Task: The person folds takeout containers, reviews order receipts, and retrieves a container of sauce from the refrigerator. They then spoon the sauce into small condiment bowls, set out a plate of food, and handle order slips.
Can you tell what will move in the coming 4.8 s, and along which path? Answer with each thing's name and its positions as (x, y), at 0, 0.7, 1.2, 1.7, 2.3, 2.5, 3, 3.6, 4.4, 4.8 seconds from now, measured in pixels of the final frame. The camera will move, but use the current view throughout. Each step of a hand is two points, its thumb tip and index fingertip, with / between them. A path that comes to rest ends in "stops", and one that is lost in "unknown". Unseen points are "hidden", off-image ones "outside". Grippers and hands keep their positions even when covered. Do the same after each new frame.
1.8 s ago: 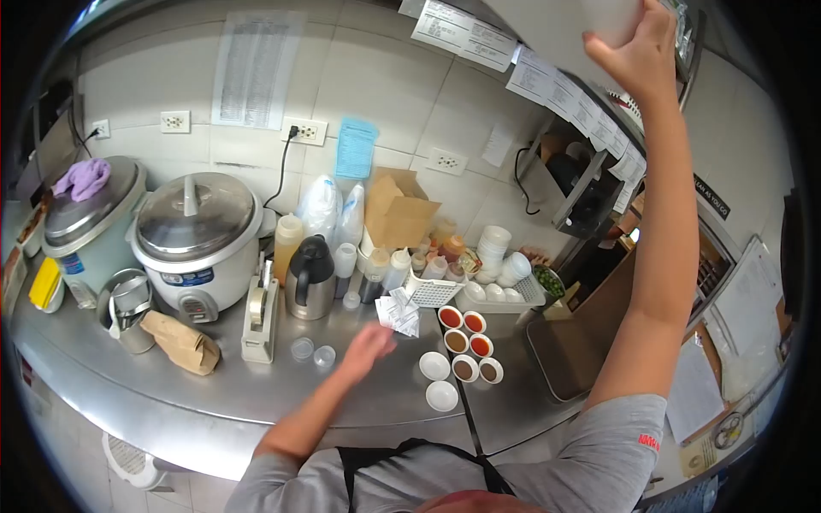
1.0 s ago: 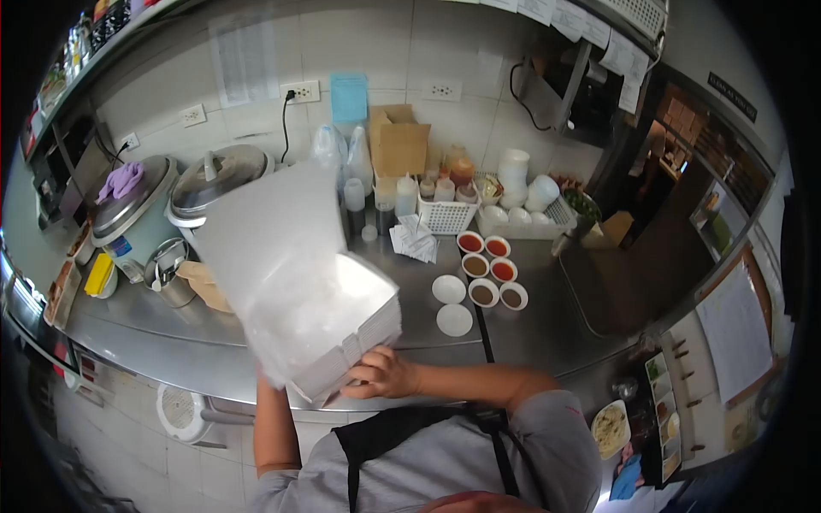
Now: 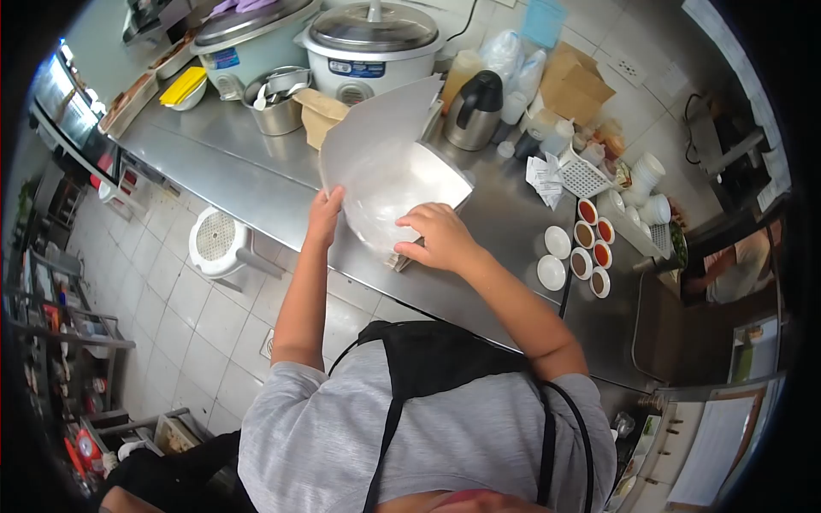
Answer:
stack of white takeout boxes: (393, 192) (394, 199) (399, 206) (387, 196) (373, 184) stops
single white takeout box: hidden (385, 168) (384, 171) (384, 158) (103, 337) (101, 343) (76, 312) (58, 287) hidden hidden
left hand: (340, 189)/(344, 186) (390, 260)/(340, 221) (391, 246)/(341, 220) (400, 245)/(369, 216) (136, 385)/(143, 358) (135, 378)/(136, 360) (93, 328)/(95, 318) (67, 301)/(71, 296) (70, 329)/(74, 328) (63, 319)/(67, 324)
right hand: (401, 246)/(404, 226) (394, 244)/(399, 242) (393, 239)/(395, 236) (412, 264)/(410, 258) (150, 380)/(149, 381) (135, 372)/(132, 375) (73, 288)/(58, 280) (58, 267)/(50, 268) (26, 237)/(26, 234) unknown

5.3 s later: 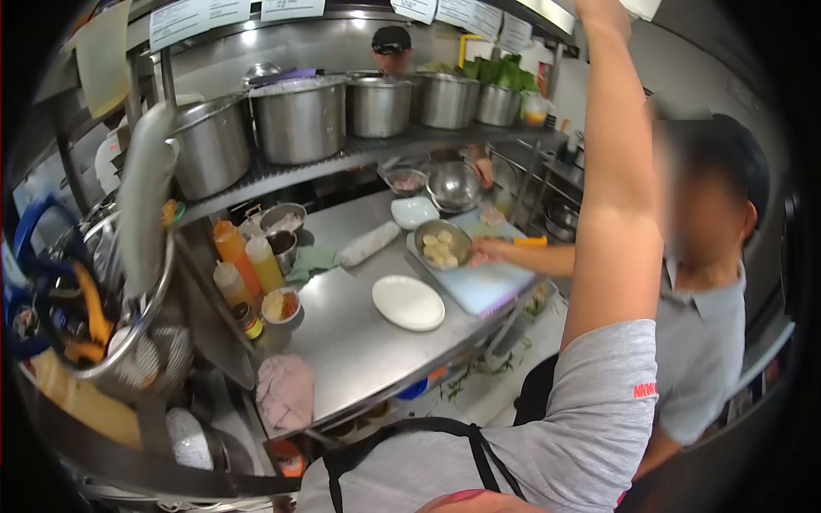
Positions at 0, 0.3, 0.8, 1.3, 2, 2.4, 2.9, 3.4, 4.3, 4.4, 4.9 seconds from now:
single white takeout box: (631, 8) outside outside hidden hidden hidden hidden hidden hidden hidden hidden
left hand: (290, 480)/(280, 478) (302, 483)/(292, 487) (333, 507)/outside outside outside outside unknown
right hand: outside/(595, 2) outside outside (301, 395)/(287, 393) unknown

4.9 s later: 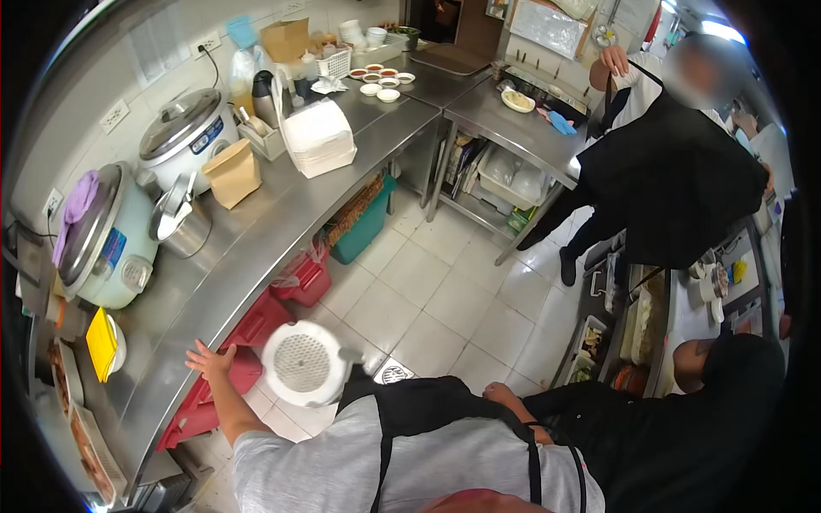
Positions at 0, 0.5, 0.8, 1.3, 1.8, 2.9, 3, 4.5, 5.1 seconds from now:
stack of white takeout boxes: (314, 135) (314, 135) (314, 135) (314, 125) (363, 95) (316, 132) (315, 133) (320, 122) (320, 122)
left hand: (233, 350)/(195, 340) (237, 318)/(202, 325) (295, 171)/(269, 165) (301, 138)/(303, 149) (346, 112)/(341, 120) (329, 165)/(329, 173) (328, 165)/(325, 172) (279, 206)/(272, 223) outside
right hand: (482, 396)/(486, 394) (491, 349)/(494, 349) (496, 288)/(500, 287) (462, 166)/(455, 152) (419, 115)/(406, 88) (480, 129)/(482, 111) (477, 126)/(477, 108) (457, 114)/(450, 101) (458, 126)/(447, 109)

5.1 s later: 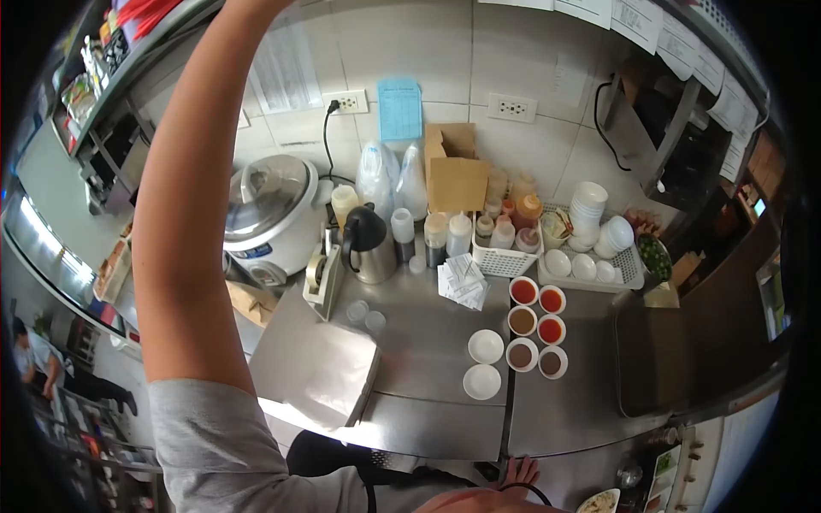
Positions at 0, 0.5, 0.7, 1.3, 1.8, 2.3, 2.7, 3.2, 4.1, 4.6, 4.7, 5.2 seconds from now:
right hand: (495, 483)/(515, 459) (508, 477)/(523, 458) (510, 476)/(522, 457) (497, 464)/(515, 452) (497, 458)/(517, 447) (494, 456)/(513, 447) (490, 457)/(511, 449) (491, 467)/(503, 455) unknown

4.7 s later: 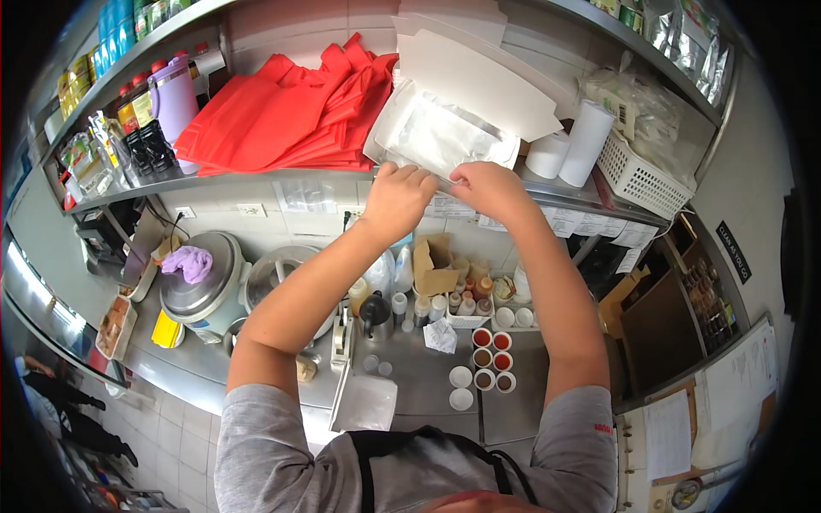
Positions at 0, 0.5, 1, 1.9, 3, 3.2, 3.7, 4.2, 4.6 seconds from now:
foil-lined takeout box: (452, 118) (459, 88) (491, 106) (643, 275) (508, 308) (504, 305) (486, 308) (340, 315) (292, 331)
small bunch of foil-lined takeout boxes: (440, 141) (432, 148) (406, 136) (452, 45) hidden hidden hidden hidden hidden
left hand: (424, 192)/(426, 189) (420, 183)/(426, 178) (423, 182)/(428, 179) (447, 63)/(446, 60) (474, 315)/(469, 312) (473, 318)/(470, 316) (449, 320)/(447, 315) (331, 352)/(332, 347) (291, 367)/(293, 366)
right hand: (459, 188)/(458, 183) (520, 144)/(514, 141) (550, 177)/(544, 171) (645, 344)/(647, 335) (520, 350)/(522, 352) (517, 353)/(520, 352) (500, 359)/(507, 349) (551, 341)/(551, 339) (528, 370)/(531, 368)

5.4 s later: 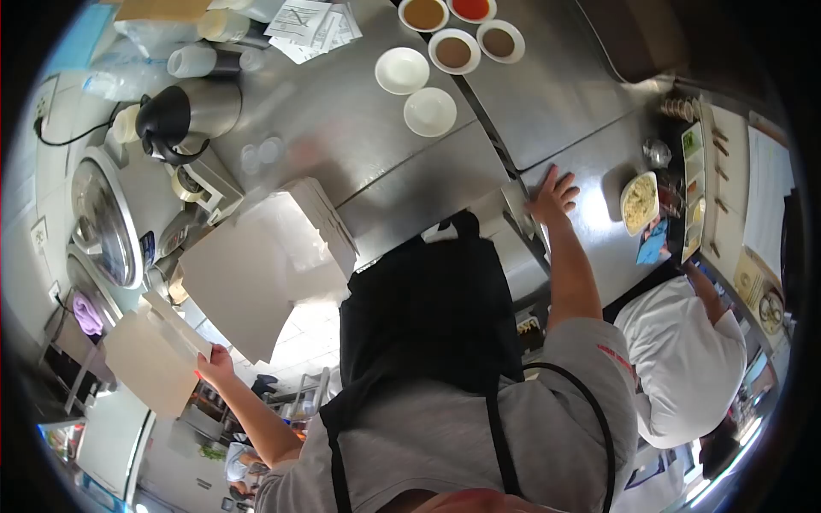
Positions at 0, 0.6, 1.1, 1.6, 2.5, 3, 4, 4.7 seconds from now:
foil-lined takeout box: (160, 349) (258, 358) (308, 402) (311, 370) (279, 355) (283, 359) (248, 325) (248, 325)
left hand: (198, 352)/(199, 342) (289, 355)/(285, 348) (337, 387)/(332, 383) (345, 367)/(341, 361) (305, 353)/(301, 348) (309, 359)/(305, 351) (272, 340)/(277, 323) (283, 367)/(281, 356)
right hand: (527, 204)/(558, 167) (530, 206)/(549, 161) (533, 211)/(532, 180) (533, 207)/(531, 179) (526, 193)/(527, 170) (527, 191)/(530, 169) (523, 184)/(526, 161) (539, 143)/(555, 125)

